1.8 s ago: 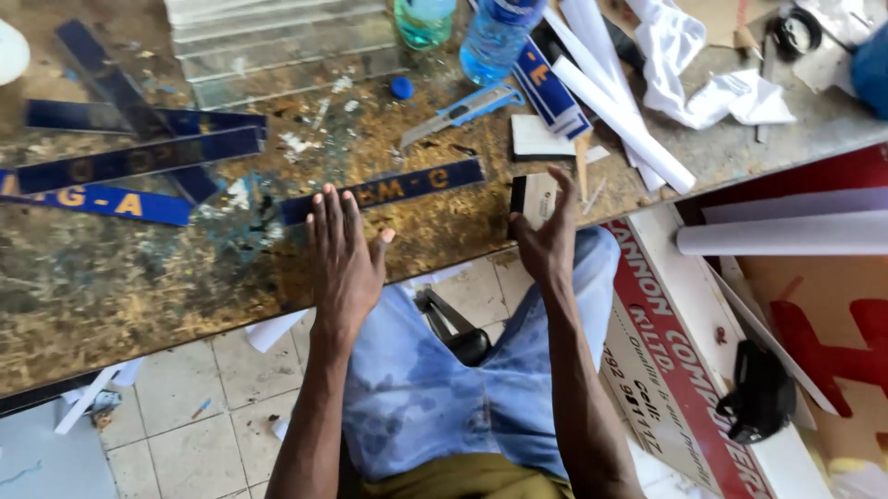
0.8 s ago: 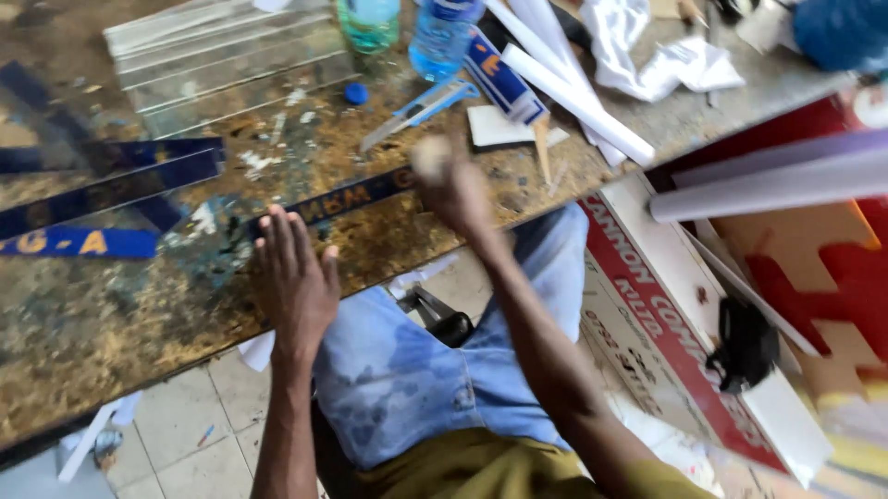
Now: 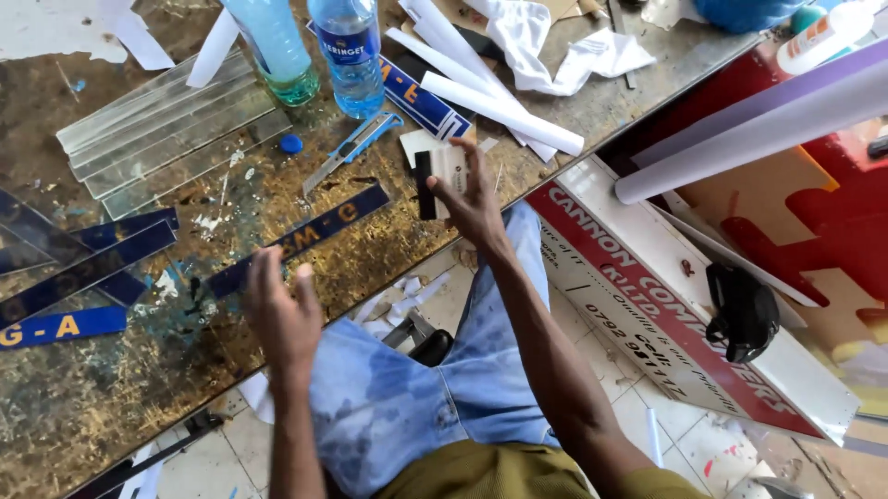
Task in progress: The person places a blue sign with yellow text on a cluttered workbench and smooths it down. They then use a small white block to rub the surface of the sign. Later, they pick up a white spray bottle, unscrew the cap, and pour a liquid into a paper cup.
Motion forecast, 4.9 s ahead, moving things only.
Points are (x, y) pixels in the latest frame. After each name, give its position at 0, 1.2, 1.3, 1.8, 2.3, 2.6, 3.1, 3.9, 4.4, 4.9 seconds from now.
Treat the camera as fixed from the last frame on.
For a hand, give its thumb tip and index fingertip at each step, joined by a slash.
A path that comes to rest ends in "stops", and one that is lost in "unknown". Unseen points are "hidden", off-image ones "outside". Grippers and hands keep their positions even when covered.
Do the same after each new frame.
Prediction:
white squeegee block with black felt edge: (440, 183) (432, 168) (427, 168) (395, 224) (348, 199) (451, 159) (408, 199) (385, 187) (269, 243) (299, 230)
left hand: (306, 266)/(284, 249) (430, 191)/(440, 215) (424, 179)/(439, 202) (305, 150)/(308, 152) (303, 262)/(273, 240) (316, 251)/(290, 234) (391, 213)/(414, 229) (226, 291)/(231, 283) (214, 295)/(216, 282) (195, 305)/(183, 284)
right hand: (429, 180)/(451, 141) (413, 162)/(423, 131) (413, 162)/(420, 132) (380, 216)/(385, 185) (337, 213)/(355, 176) (432, 144)/(453, 109) (396, 193)/(403, 161) (371, 181)/(373, 156) (256, 244)/(255, 218) (283, 225)/(286, 200)

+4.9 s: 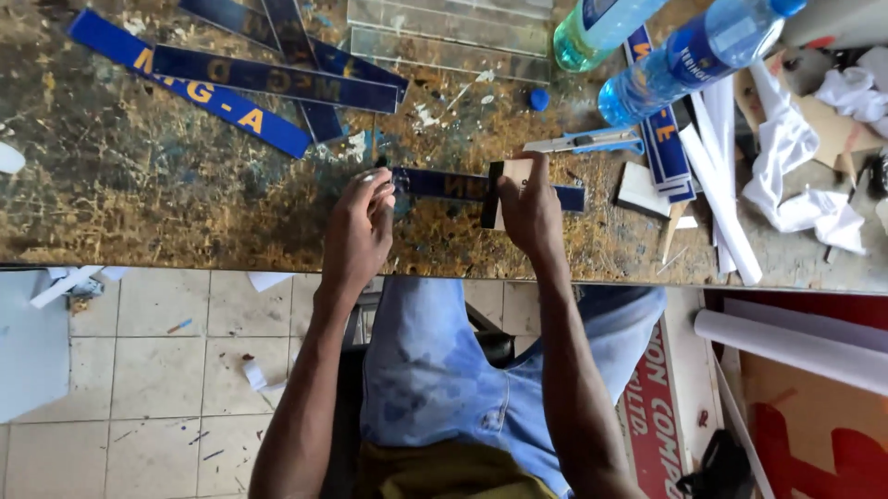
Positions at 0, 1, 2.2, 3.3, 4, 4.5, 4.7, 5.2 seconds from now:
white squeegee block with black felt edge: (505, 193) (382, 211) (427, 181) (454, 174) (658, 238) (636, 249) (646, 262) (605, 257)
left hand: (389, 199)/(390, 173) (366, 193)/(391, 206) (381, 202)/(386, 233) (467, 211)/(457, 201) (517, 243)/(514, 227) (618, 272)/(604, 297) (628, 248)/(617, 287) (552, 186)/(575, 142)
right hand: (497, 180)/(514, 159) (369, 213)/(371, 175) (420, 170)/(436, 138) (448, 183)/(461, 156) (666, 218)/(670, 199) (647, 230)/(642, 211) (657, 245)/(654, 225) (597, 245)/(614, 226)

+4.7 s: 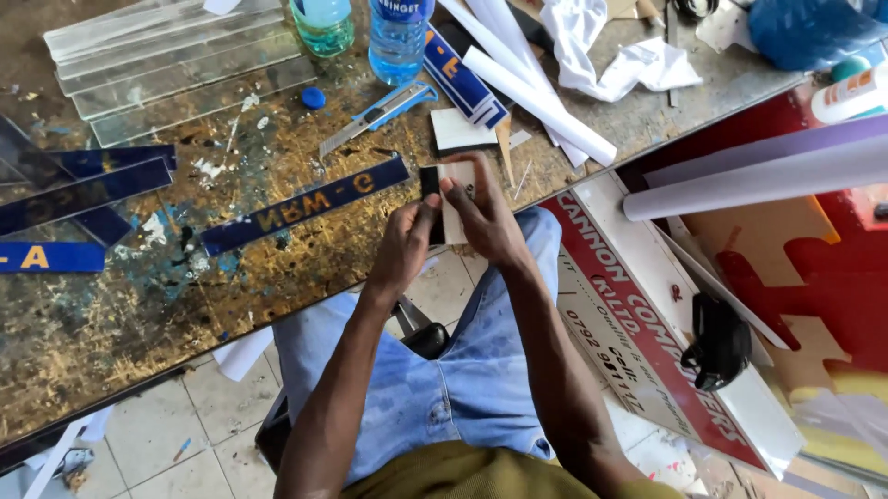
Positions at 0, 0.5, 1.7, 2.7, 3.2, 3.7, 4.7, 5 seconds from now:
white squeegee block with black felt edge: (447, 201) (435, 209) (393, 173) (189, 242) (189, 259) (252, 275) (296, 208) (220, 241)
left hand: (430, 195)/(444, 234) (329, 173)/(312, 126) (272, 274)/(239, 249) (173, 285)/(115, 237) (176, 276)/(223, 296) outside/(10, 314) (202, 281)/(162, 235) (180, 292)/(136, 244)
right hand: (433, 184)/(431, 164) (416, 202)/(433, 176) (382, 164)/(392, 142) (177, 252)/(171, 223) (162, 256)/(159, 230) (227, 260)/(222, 239) (276, 201)/(285, 177) (191, 233)/(195, 205)

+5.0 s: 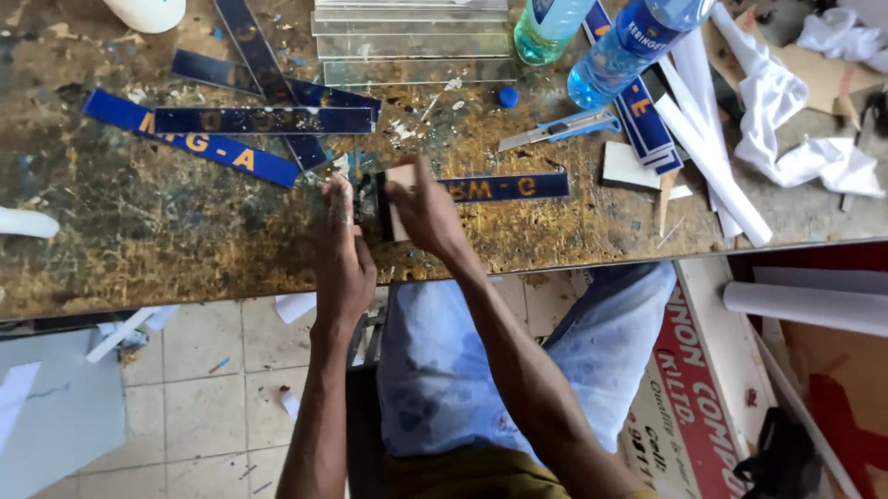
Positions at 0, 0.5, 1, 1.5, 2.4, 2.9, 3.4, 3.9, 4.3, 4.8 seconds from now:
white squeegee block with black felt edge: (395, 202) (478, 194) (533, 201) (470, 177) (602, 238) (604, 277) (445, 190) (648, 219) (637, 218) (626, 217)
left hand: (353, 235)/(345, 182) (440, 233)/(417, 193) (519, 237)/(506, 195) (446, 227)/(435, 187) (588, 263)/(583, 290) (483, 117)/(491, 144) (447, 229)/(437, 189) (461, 224)/(442, 186) (460, 227)/(444, 192) (511, 241)/(534, 203)
right hand: (379, 187)/(387, 165) (470, 185)/(484, 162) (529, 186)/(545, 164) (471, 180)/(483, 158) (625, 216)/(621, 200) (613, 260)/(608, 247) (446, 185)/(456, 167) (654, 199)/(672, 189) (648, 206)/(669, 185) (540, 248)/(538, 204)

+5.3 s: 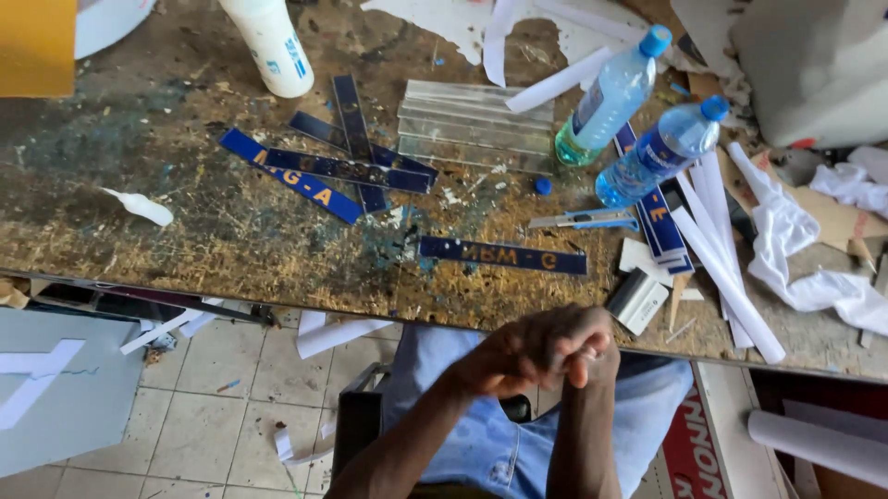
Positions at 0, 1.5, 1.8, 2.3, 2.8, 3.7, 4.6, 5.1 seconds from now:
white spray bottle: (271, 44) (418, 58) (488, 225) (567, 340) (662, 401) (759, 478) outside outside
blue and white trigger spray head: hidden (395, 10) (491, 114) (655, 266) (757, 363) (880, 480) outside outside
left hand: (538, 376)/(579, 348) outside/(384, 62) (462, 76)/(453, 120) (624, 238)/(639, 226) (639, 437)/(666, 368) (766, 293)/(833, 323) (850, 428)/outside (858, 433)/outside

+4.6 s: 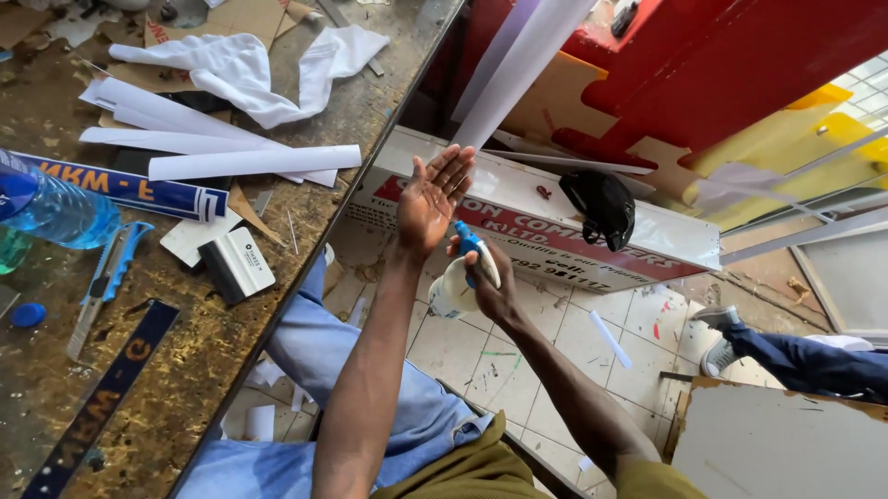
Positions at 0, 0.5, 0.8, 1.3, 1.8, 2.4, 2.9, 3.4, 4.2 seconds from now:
white spray bottle: (455, 290) (469, 285) (471, 297) (470, 286) (495, 238) (486, 262) (486, 248) (462, 234) (459, 234)
blue and white trigger spray head: (476, 251) (490, 239) (497, 242) (509, 231) (541, 186) (501, 191) (506, 184) (491, 178) (493, 172)
left hand: (412, 155)/(455, 143) (421, 149)/(463, 136) (420, 144)/(462, 129) (475, 160)/(473, 141) (508, 268)/(475, 198) (505, 284)/(485, 225) (510, 270)/(484, 219) (490, 254)/(460, 208) (485, 247)/(443, 217)
right hand: (464, 252)/(450, 243) (482, 239)/(466, 230) (480, 237)/(473, 245) (497, 221)/(485, 232) (539, 184)/(525, 157) (474, 214)/(465, 171) (495, 202)/(493, 194) (472, 197)/(476, 176) (462, 200)/(491, 184)

